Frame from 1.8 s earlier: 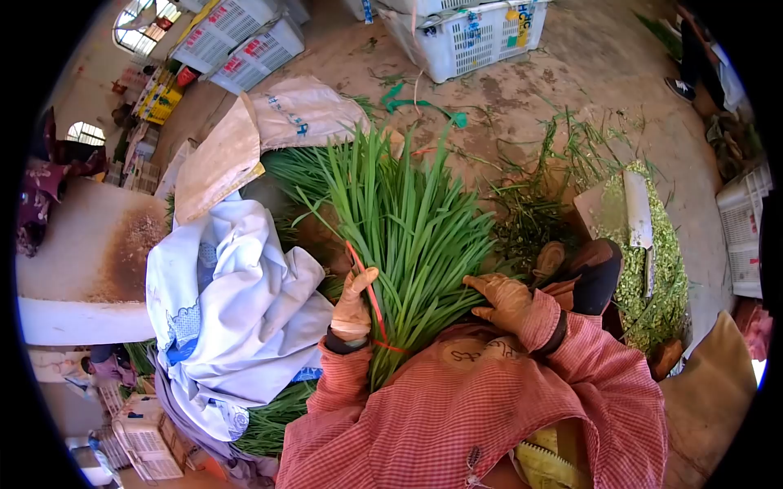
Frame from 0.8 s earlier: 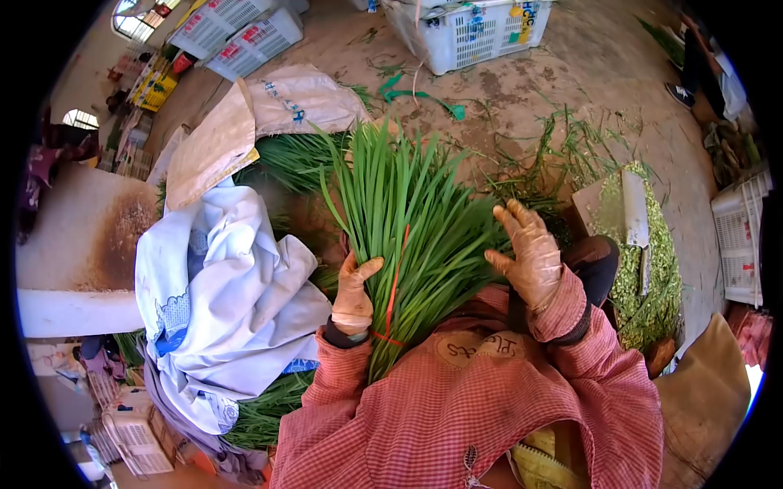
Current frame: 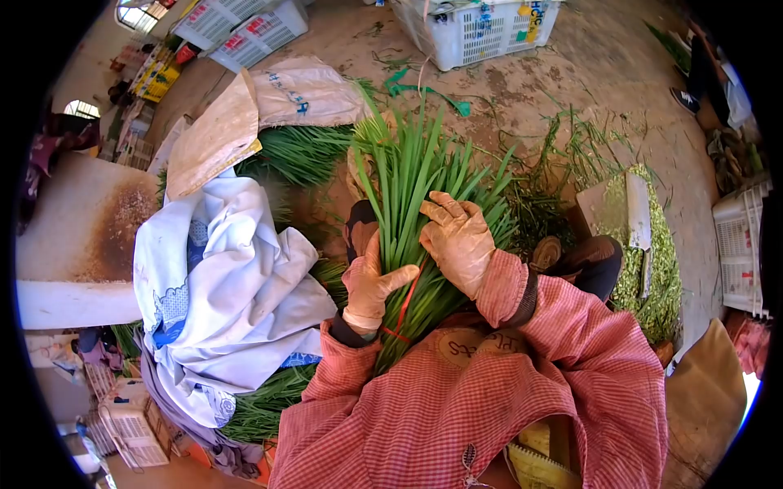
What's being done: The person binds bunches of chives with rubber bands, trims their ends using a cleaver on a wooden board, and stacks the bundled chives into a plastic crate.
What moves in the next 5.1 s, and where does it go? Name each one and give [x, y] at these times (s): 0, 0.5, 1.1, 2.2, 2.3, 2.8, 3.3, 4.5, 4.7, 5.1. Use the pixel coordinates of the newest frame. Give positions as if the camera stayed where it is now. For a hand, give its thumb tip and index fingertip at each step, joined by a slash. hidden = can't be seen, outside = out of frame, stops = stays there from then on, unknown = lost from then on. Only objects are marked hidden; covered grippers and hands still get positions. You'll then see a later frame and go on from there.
thick chive bunch with long-tailed red band: [414, 251] [425, 265] [423, 197] [445, 237] [445, 237] [437, 232] [487, 186] [535, 186] [543, 192] [554, 243]
left hand: [416, 268]/[395, 224] [416, 265]/[399, 231] [409, 165]/[418, 158] [444, 206]/[432, 184] [438, 206]/[429, 188] [411, 191]/[430, 193] [389, 176]/[365, 118] [549, 221]/[504, 149] [536, 241]/[489, 149] [547, 280]/[527, 221]
right hand: [430, 238]/[433, 233] [524, 237]/[544, 188] [514, 240]/[504, 180] [456, 280]/[462, 265] [454, 285]/[460, 274] [518, 278]/[521, 227] [501, 192]/[492, 131] [538, 175]/[534, 133] [567, 179]/[546, 135] [598, 169]/[613, 104]

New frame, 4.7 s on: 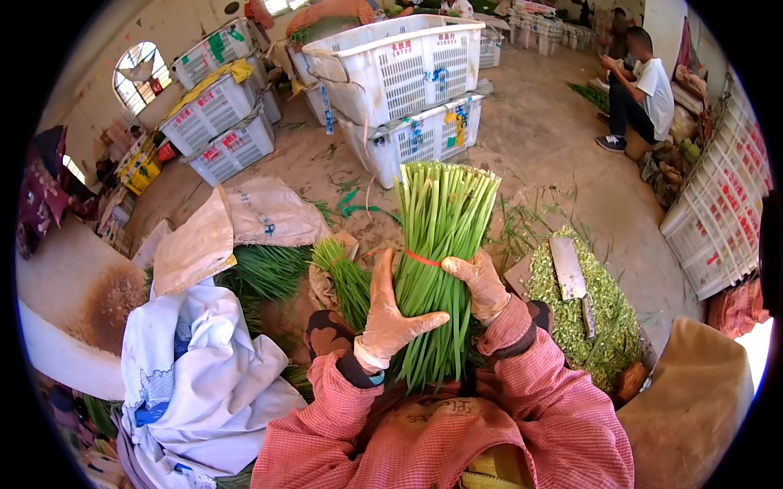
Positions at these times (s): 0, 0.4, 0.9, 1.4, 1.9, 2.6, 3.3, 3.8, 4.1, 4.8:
thick chive bunch with long-tailed red band: [436, 275] [457, 311] [457, 320] [456, 316] [454, 318] [457, 258] [392, 245] [369, 263] [355, 218] [272, 45]
small bunch of green chives: [347, 281] [347, 281] [347, 281] [347, 281] [347, 281] [347, 281] [350, 278] [344, 279] [316, 233] [229, 35]
left hand: [443, 312]/[399, 254] [463, 341]/[442, 301] [464, 349]/[444, 317] [461, 344]/[439, 316] [459, 346]/[435, 319] [391, 385]/[392, 352] [347, 253]/[339, 263] [346, 270]/[336, 273] [336, 246]/[311, 239] [229, 35]/[238, 43]
right hand: [445, 262]/[436, 234] [472, 247]/[482, 194] [482, 210]/[480, 206] [489, 249]/[498, 227] [486, 233]/[486, 226] [471, 245]/[463, 218] [377, 233]/[384, 222] [354, 257]/[365, 247] [346, 232]/[364, 214] [248, 39]/[282, 40]

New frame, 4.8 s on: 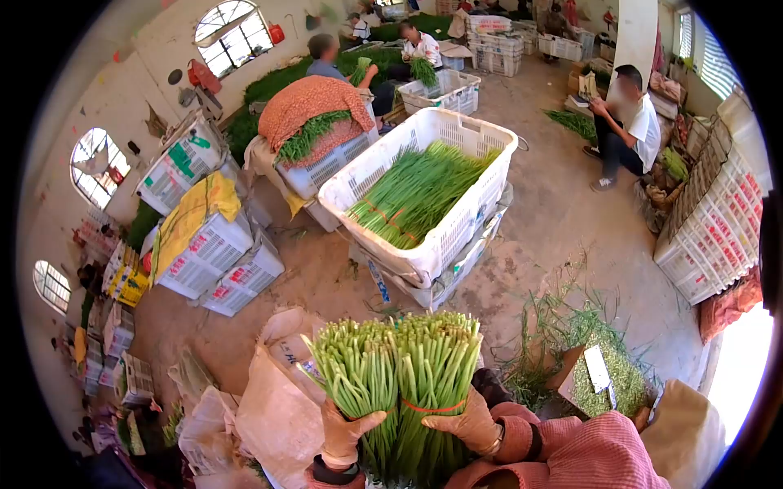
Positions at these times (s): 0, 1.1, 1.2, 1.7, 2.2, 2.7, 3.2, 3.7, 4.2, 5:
thick chive bunch with long-tailed red band: [434, 397] [444, 166] [450, 171] [458, 180] [449, 154] [449, 166] [454, 189] [466, 192] [464, 186] [464, 186]
small bunch of green chives: [367, 397] [419, 156] [429, 163] [440, 180] [423, 166] stops
left hand: [382, 412]/[364, 381] [432, 132]/[429, 131] [442, 141]/[437, 139] [453, 162]/[448, 166] [457, 157]/[428, 151] [462, 176]/[438, 176] [438, 153]/[431, 159] [442, 160]/[441, 164] [478, 151]/[460, 153] [474, 157]/[459, 166]
right hand: [424, 421]/[432, 376] [443, 145]/[457, 164] [449, 150]/[467, 170] [459, 162]/[478, 182] [479, 131]/[479, 131] [432, 150]/[429, 151] [436, 160]/[442, 162] [448, 173]/[451, 173] [432, 179]/[430, 185] [443, 199]/[442, 202]

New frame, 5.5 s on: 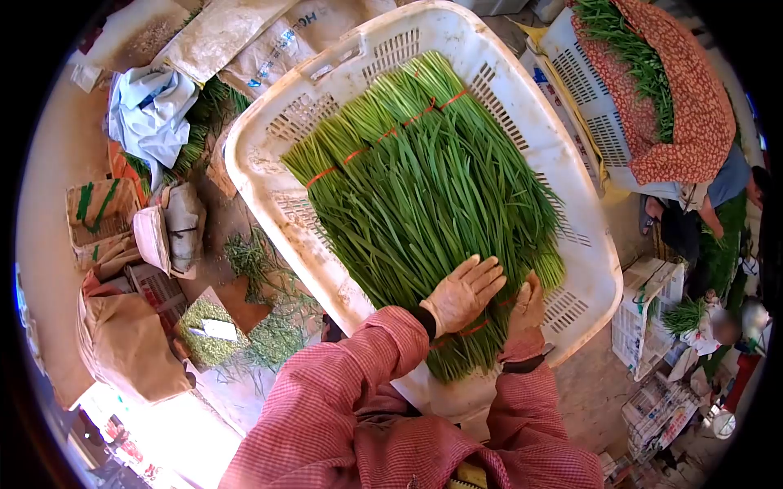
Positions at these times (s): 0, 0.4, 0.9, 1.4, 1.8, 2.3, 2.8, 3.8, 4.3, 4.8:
left hand: [484, 296]/[500, 272] [424, 143]/[413, 143] [491, 245]/[497, 221] [487, 238]/[493, 213] [154, 262]/[155, 246] [169, 319]/[172, 313] [159, 293]/[166, 291] [135, 192]/[142, 190] [136, 207]/[138, 209] [164, 161]/[158, 162]
right hand: [524, 280]/[532, 268] [507, 287]/[518, 276] [514, 280]/[517, 278] [527, 272]/[535, 268] [355, 238]/[375, 220] [207, 260]/[225, 248] [202, 183]/[220, 183] [171, 220]/[185, 219] [163, 199]/[171, 187] [225, 196]/[233, 194]

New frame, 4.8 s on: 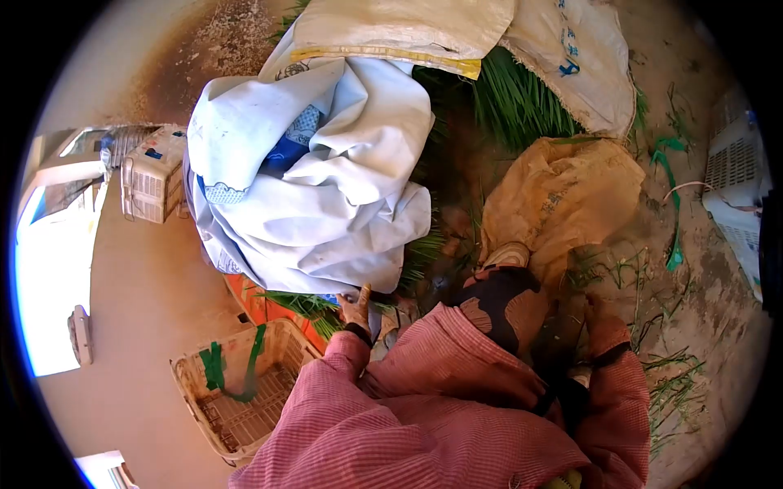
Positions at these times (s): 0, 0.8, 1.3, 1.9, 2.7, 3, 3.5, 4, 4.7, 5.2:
chive bunch with red band: hidden [312, 297] [373, 231] [403, 269] outside outside outside [610, 475] [611, 467] [612, 482]
white cloth with blue pattern: [312, 183] [228, 234] [270, 227] stops
left hand: [365, 284]/[345, 289] [326, 292]/[332, 269] [411, 239]/[411, 225] [412, 281]/[421, 248] outside unknown
right hand: [585, 307]/[587, 297] [529, 393]/[540, 378] [525, 406]/[532, 395] [540, 429]/[559, 417] outside outside outside outside outside outside

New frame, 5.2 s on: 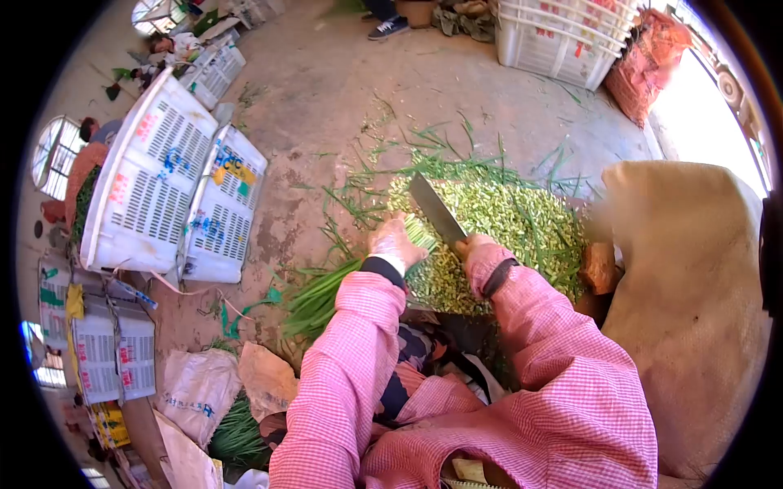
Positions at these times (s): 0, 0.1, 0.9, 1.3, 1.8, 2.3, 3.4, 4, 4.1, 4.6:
chive bunch with red band: [355, 275] [362, 277] [224, 463] [242, 445] [256, 444] [262, 430] [250, 432] [261, 421] [260, 422] [270, 423]
steel cleaver: [444, 220] [450, 223] [420, 294] stops
left hand: [418, 250]/[395, 218] [372, 245]/[346, 215] [223, 485]/[229, 447] [244, 465]/[245, 438] [280, 445]/[267, 440] [296, 453]/[282, 440] [300, 453]/[285, 431] [296, 454]/[286, 433] stops
right hand: [455, 248]/[467, 243] [459, 257]/[477, 228] [229, 457]/[201, 441] [295, 438]/[282, 420] [302, 470]/[296, 460] [215, 381]/[198, 349] [203, 384]/[202, 379] [275, 423]/[279, 422] [285, 404]/[287, 404] [280, 416]/[273, 381]

